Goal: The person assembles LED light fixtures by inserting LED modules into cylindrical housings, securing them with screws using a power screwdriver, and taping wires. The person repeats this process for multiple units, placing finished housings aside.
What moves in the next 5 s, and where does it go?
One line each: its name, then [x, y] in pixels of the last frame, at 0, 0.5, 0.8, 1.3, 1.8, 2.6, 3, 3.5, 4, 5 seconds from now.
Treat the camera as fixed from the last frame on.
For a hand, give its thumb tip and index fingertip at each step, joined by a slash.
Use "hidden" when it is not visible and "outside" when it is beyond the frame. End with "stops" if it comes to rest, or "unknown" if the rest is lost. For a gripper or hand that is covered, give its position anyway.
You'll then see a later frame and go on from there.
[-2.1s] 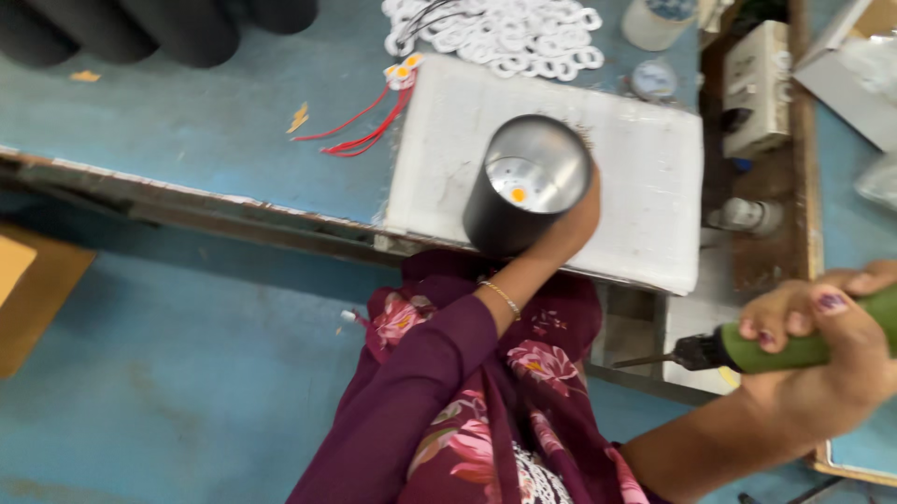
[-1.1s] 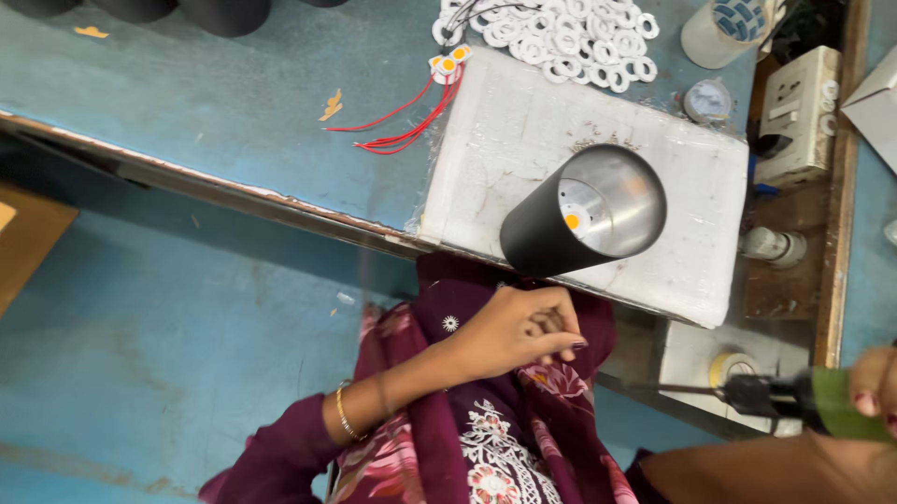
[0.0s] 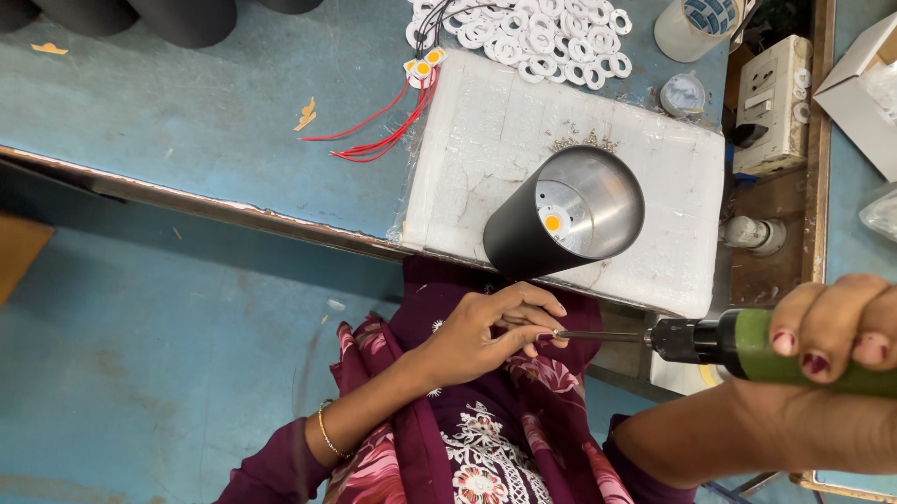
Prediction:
green power screwdriver: [778, 346] [777, 346] [784, 350] [789, 347] outside [815, 199] [806, 206] [786, 212] [834, 242] [810, 309]
black cylindrical housing: [565, 211] [565, 211] [565, 211] [565, 211] [586, 216] [589, 256] [590, 258] [590, 263] [589, 268] [588, 271]
small metal screw: [555, 335] [557, 334] [559, 336] [562, 337] [626, 260] [578, 213] [572, 213] [564, 211] hidden hidden
left hand: [535, 327]/[555, 310] [535, 329]/[556, 308] [542, 333]/[559, 314] [549, 354]/[542, 296] [601, 276]/[546, 157] [578, 312]/[579, 182] [574, 311]/[577, 180] [573, 312]/[575, 185] [569, 321]/[580, 197] [571, 326]/[579, 199]
right hand: outside/[858, 368] [894, 351]/[862, 359] [890, 350]/[861, 355] [896, 351]/[877, 352] outside [841, 131]/[874, 134] [829, 151]/[866, 140] [768, 154]/[823, 138] [830, 195]/outside [787, 269]/[836, 260]

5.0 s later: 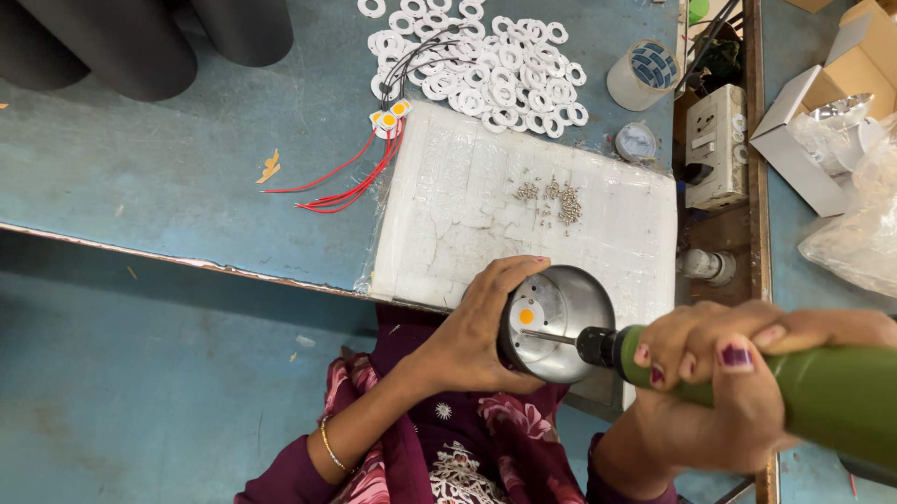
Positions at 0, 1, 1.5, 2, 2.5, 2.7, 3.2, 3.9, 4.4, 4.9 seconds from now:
green power screwdriver: [757, 378] outside outside stops
black cylindrical housing: [555, 323] [554, 369] [563, 365] [792, 458] outside outside outside hidden hidden hidden
black cylindrical housing: [126, 45] [126, 45] [126, 45] [126, 45] [126, 45] [126, 45] [126, 45] [126, 45] outside [232, 108]
left hand: [541, 383]/[542, 262] [534, 409]/[543, 312] [588, 399]/[566, 274] [705, 440]/[734, 349] [460, 221]/[463, 204] [447, 213]/[447, 200] [467, 233]/[471, 222] [498, 245]/[490, 242] [155, 29]/outside [173, 157]/[128, 134]
right hand: [733, 346]/[775, 337] outside [634, 435]/[740, 332] [734, 465]/[803, 466] [869, 494]/outside [861, 488]/outside [871, 446]/outside [701, 368]/[727, 371] [546, 295]/[558, 275] [521, 303]/[542, 278]

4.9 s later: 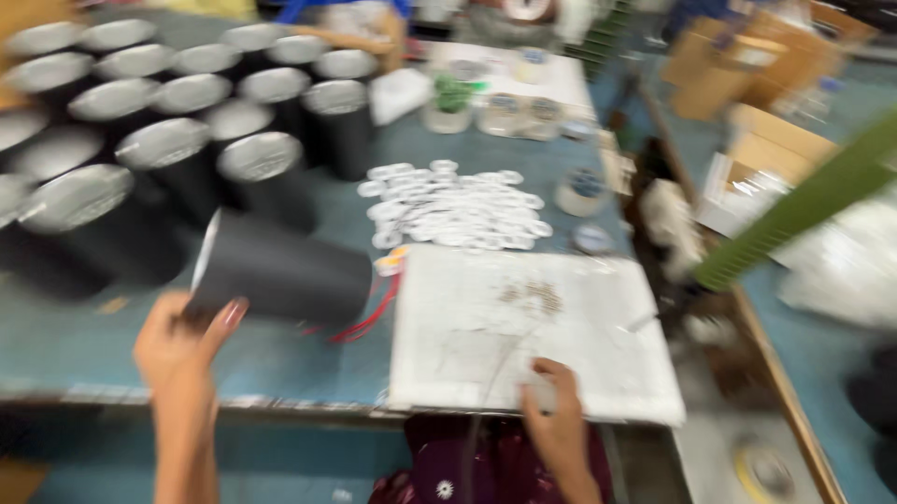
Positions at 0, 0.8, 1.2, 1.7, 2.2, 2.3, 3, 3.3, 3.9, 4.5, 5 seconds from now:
black cylindrical housing: [280, 273] [529, 344] [528, 345] [526, 342] [526, 342] [526, 342] [526, 342] [526, 342] [526, 371] stops
LED module with red and black wires: hidden hidden [389, 265] [387, 257] [504, 340] [511, 350] [633, 274] [588, 284] [541, 368] [542, 371] [553, 373]
left hand: [243, 311]/[216, 302] [393, 307]/[382, 285] [388, 285]/[382, 285] [365, 279]/[359, 272] [413, 380]/[430, 350] [420, 373]/[437, 346] [504, 279]/[508, 268] [516, 291]/[514, 291] [508, 337]/[505, 337] [511, 342]/[505, 343] [505, 340]/[497, 343]
right hand: [518, 387]/[530, 362] [488, 387]/[550, 345] [491, 389]/[548, 344] [572, 368]/[602, 326] [574, 347]/[564, 319] [565, 372]/[554, 340] [657, 339]/[663, 320] [622, 346]/[624, 325] [568, 384]/[572, 370] [557, 387]/[564, 374] [540, 380]/[549, 367]

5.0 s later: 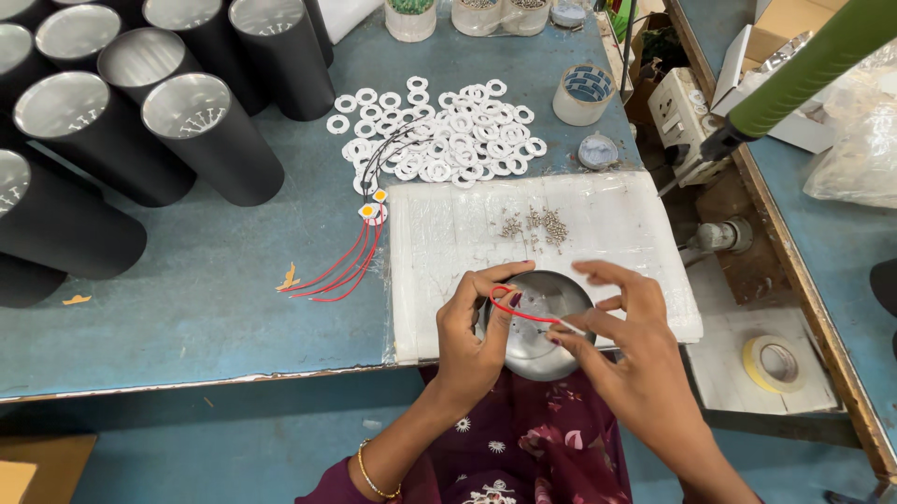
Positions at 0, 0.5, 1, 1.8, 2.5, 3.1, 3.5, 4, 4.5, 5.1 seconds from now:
LED module with red and black wires: [572, 326] [575, 295] [557, 272] [566, 270] [547, 265] [563, 262] [562, 260] [537, 263] [557, 288] [535, 275]
left hand: [513, 295]/[505, 298] [525, 306]/[523, 299] [535, 303]/[534, 295] [535, 306]/[539, 300] [512, 307]/[517, 304] [518, 344]/[521, 292] [524, 293]/[522, 252] [515, 292]/[517, 280] [512, 318]/[513, 303] [513, 290]/[512, 290]
right hand: [558, 336]/[567, 320] [558, 324]/[563, 312] [559, 320]/[571, 308] [562, 322]/[577, 316] [557, 325]/[568, 318] [549, 324]/[566, 322] [550, 322]/[566, 315] [555, 318]/[570, 311] stops

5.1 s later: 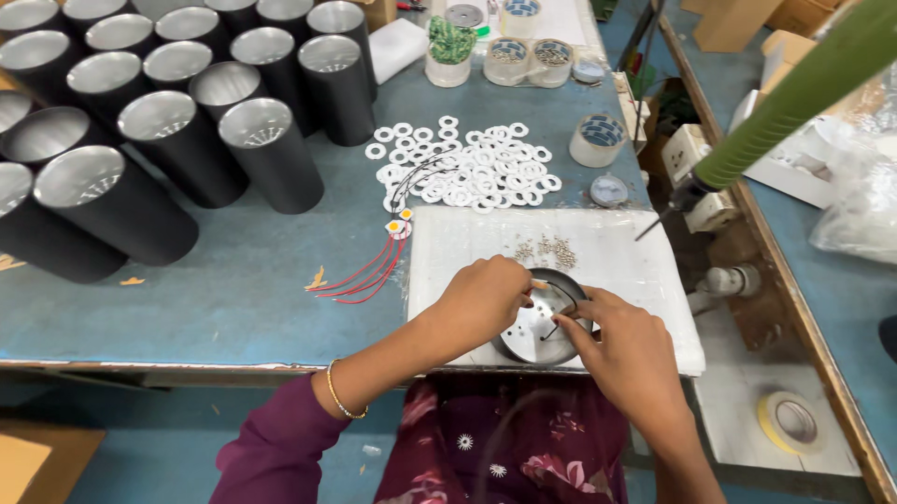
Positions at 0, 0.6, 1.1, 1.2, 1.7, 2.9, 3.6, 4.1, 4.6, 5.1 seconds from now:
black cylindrical housing: [540, 319] [517, 310] stops
LED module with red and black wires: [540, 284] [532, 281] [498, 284] [500, 279] [502, 274] [521, 263] [532, 251] [518, 262] [515, 260] [508, 260]
left hand: [519, 298]/[518, 298] [515, 292]/[522, 288] [494, 285]/[492, 281] [496, 283]/[492, 278] [491, 293]/[479, 289] [509, 268]/[512, 260] [502, 264]/[528, 262] [511, 274]/[523, 255] [512, 272]/[511, 262] [498, 271]/[503, 260]
right hand: [558, 321]/[571, 319] [550, 329]/[554, 322] [533, 320]/[529, 306] [535, 307]/[529, 294] [528, 302]/[528, 279] [538, 288]/[541, 278] [542, 275]/[540, 269] [535, 265]/[530, 267] [546, 285]/[548, 277] [537, 288]/[544, 284]

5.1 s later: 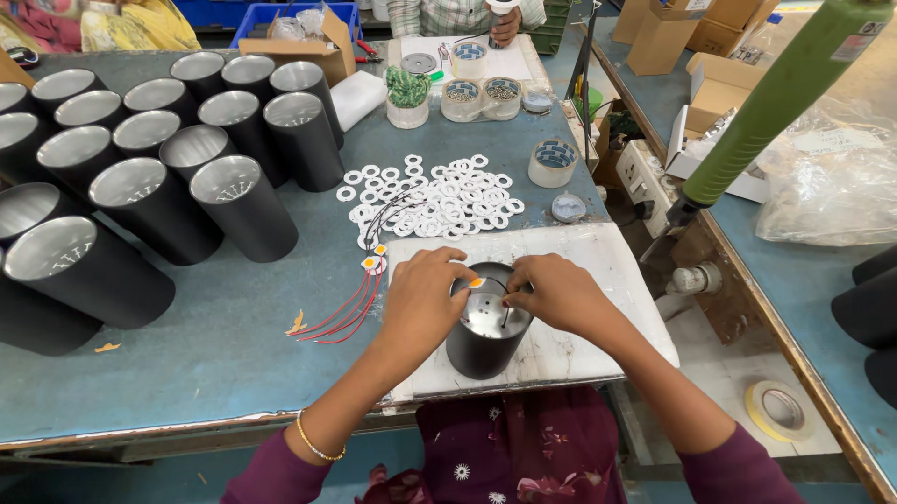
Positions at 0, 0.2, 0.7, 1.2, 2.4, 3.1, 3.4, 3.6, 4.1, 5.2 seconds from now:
LED module with red and black wires: [476, 281] [486, 285] [499, 290] [496, 307] [476, 295] [475, 295] [476, 296] [476, 295] [475, 297] [475, 282]
thin paste applicator stick: hidden hidden hidden hidden [576, 210] [578, 202] [575, 205] [579, 204] [583, 211] [528, 260]
left hand: [468, 293]/[472, 282] [477, 293]/[478, 282] [488, 292]/[492, 292] [483, 313]/[487, 304] [462, 303]/[470, 294] [463, 301]/[470, 296] [463, 302]/[470, 296] [463, 302]/[469, 297] [461, 303]/[469, 298] [461, 294]/[467, 296]
right hand: [507, 305]/[514, 301] [509, 309]/[517, 304] [514, 312]/[515, 303] [507, 319]/[508, 315] [576, 210]/[580, 209] [587, 199]/[582, 197] [587, 209]/[578, 206] [591, 200]/[585, 196] [591, 206]/[586, 206] [558, 264]/[550, 257]

